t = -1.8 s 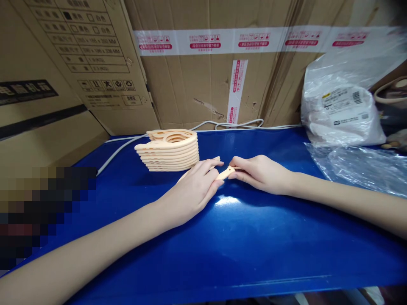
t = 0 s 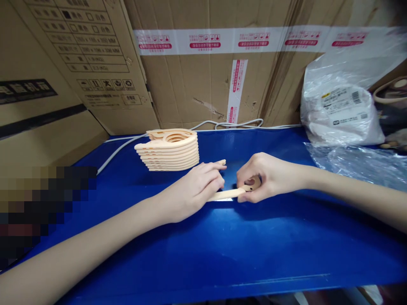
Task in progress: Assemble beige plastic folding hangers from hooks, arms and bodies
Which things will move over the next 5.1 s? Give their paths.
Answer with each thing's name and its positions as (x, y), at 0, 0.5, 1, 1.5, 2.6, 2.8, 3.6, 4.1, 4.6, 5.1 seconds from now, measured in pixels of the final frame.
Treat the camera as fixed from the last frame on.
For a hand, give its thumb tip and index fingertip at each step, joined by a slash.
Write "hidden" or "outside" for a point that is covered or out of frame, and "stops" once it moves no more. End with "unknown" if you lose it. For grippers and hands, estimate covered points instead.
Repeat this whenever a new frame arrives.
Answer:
beige folding hanger: (221, 193) (216, 191) (214, 187) (214, 190) (216, 192) (216, 188) (218, 185) (234, 189) (237, 197) (228, 179)
small beige hanger clip: (251, 183) (260, 188) (245, 185) (231, 182) (239, 201) (236, 187) (232, 177) hidden hidden hidden
left hand: (222, 181)/(225, 193) (212, 175)/(219, 176) (209, 175)/(215, 172) (208, 176)/(215, 172) (208, 174)/(217, 171) (207, 176)/(219, 171) (210, 178)/(223, 173) (216, 183)/(229, 161) (227, 214)/(231, 168) (226, 197)/(226, 165)
right hand: (240, 200)/(245, 199) (260, 222)/(257, 206) (254, 175)/(257, 183) (261, 190)/(256, 205) (247, 213)/(235, 210) (242, 199)/(234, 187) (239, 184)/(235, 174) (246, 177)/(229, 167) (236, 174)/(223, 166) (235, 159)/(249, 172)

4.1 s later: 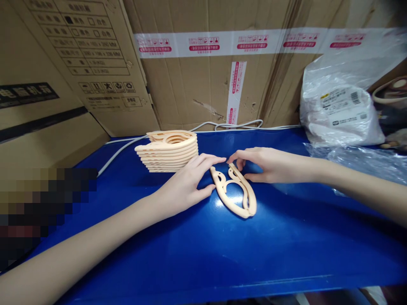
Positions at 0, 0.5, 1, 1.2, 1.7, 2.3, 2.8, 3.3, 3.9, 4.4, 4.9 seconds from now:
beige folding hanger: (233, 190) (236, 198) (227, 180) (226, 169) (225, 170) (189, 126) (166, 132) (165, 135) stops
left hand: (216, 184)/(228, 162) (227, 215)/(231, 169) (226, 198)/(225, 166) (224, 189)/(218, 155) (225, 193)/(219, 154) (191, 148)/(190, 109) (163, 144)/(168, 120) (162, 147)/(168, 122) (163, 148)/(169, 121) (163, 148)/(168, 120) (163, 123)/(161, 96)
right hand: (246, 178)/(229, 168) (236, 175)/(223, 167) (235, 160)/(248, 173) (236, 163)/(250, 169) (237, 165)/(249, 171) (232, 176)/(222, 163) (229, 183)/(220, 166) stops

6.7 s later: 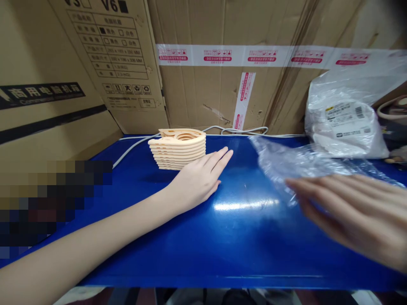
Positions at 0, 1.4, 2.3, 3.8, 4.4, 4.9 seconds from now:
beige folding hanger: (181, 136) (181, 136) (181, 136) (181, 136) (182, 135) (189, 126)
left hand: (220, 178)/(229, 154) (219, 186)/(228, 175) (226, 227)/(232, 168) (183, 147)/(183, 113) (176, 147)/(179, 121) (190, 142)/(187, 108)

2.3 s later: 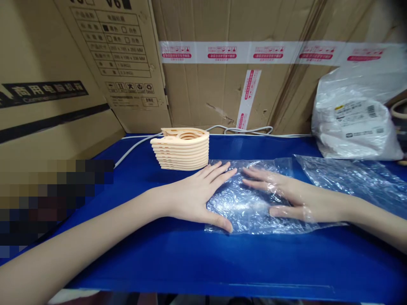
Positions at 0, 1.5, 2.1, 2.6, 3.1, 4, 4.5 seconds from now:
beige folding hanger: (183, 135) (183, 135) (185, 134) (192, 124) (248, 179) (264, 191) (322, 169)
left hand: (231, 231)/(236, 169) (186, 146)/(186, 111) (178, 146)/(181, 120) (193, 141)/(190, 106) (246, 210)/(249, 153) (256, 228)/(254, 163) (241, 232)/(238, 173)
right hand: (268, 214)/(242, 181) (287, 212)/(259, 177) (278, 196)/(258, 173) (287, 163)/(279, 163) (277, 179)/(266, 163) (274, 223)/(264, 168) (329, 175)/(309, 147)

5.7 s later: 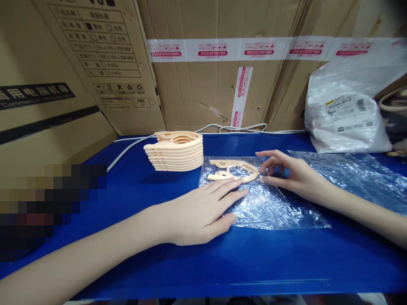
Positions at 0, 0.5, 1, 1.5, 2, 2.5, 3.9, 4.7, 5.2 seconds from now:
beige folding hanger: (177, 139) (177, 139) (177, 139) (177, 139) (177, 139) (181, 135) (297, 183) (240, 196) (233, 195)
left hand: (239, 220)/(250, 194) (234, 217)/(246, 192) (239, 214)/(245, 181) (220, 178)/(231, 140) (172, 151)/(172, 116) (185, 148)/(181, 110) (219, 223)/(235, 176) (224, 218)/(231, 174) (224, 214)/(231, 174)
right hand: (261, 179)/(255, 157) (261, 184)/(250, 163) (269, 182)/(256, 159) (273, 178)/(259, 159) (275, 172)/(262, 156) (278, 167)/(267, 154) (302, 173)/(284, 149) (271, 202)/(250, 170) (263, 198)/(248, 167)

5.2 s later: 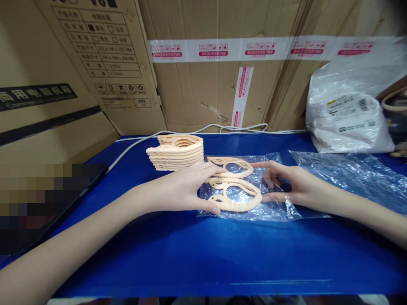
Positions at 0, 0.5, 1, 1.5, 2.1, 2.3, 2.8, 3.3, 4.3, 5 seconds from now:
beige folding hanger: (178, 141) (178, 141) (178, 141) (178, 141) (178, 140) (178, 138) (248, 185) (254, 194) (235, 174) (307, 166)
left hand: (224, 214)/(231, 174) (222, 209)/(223, 173) (223, 205)/(228, 164) (172, 152)/(176, 128) (170, 152)/(174, 129) (175, 150)/(177, 122) (238, 208)/(242, 161) (249, 217)/(250, 171) (238, 180)/(229, 192) (225, 188)/(225, 178)
right hand: (263, 198)/(248, 168) (269, 190)/(254, 160) (269, 188)/(254, 161) (270, 180)/(259, 157) (272, 179)/(260, 156) (273, 175)/(263, 153) (270, 210)/(259, 164) (263, 217)/(250, 172) (240, 192)/(233, 150) (308, 175)/(285, 145)

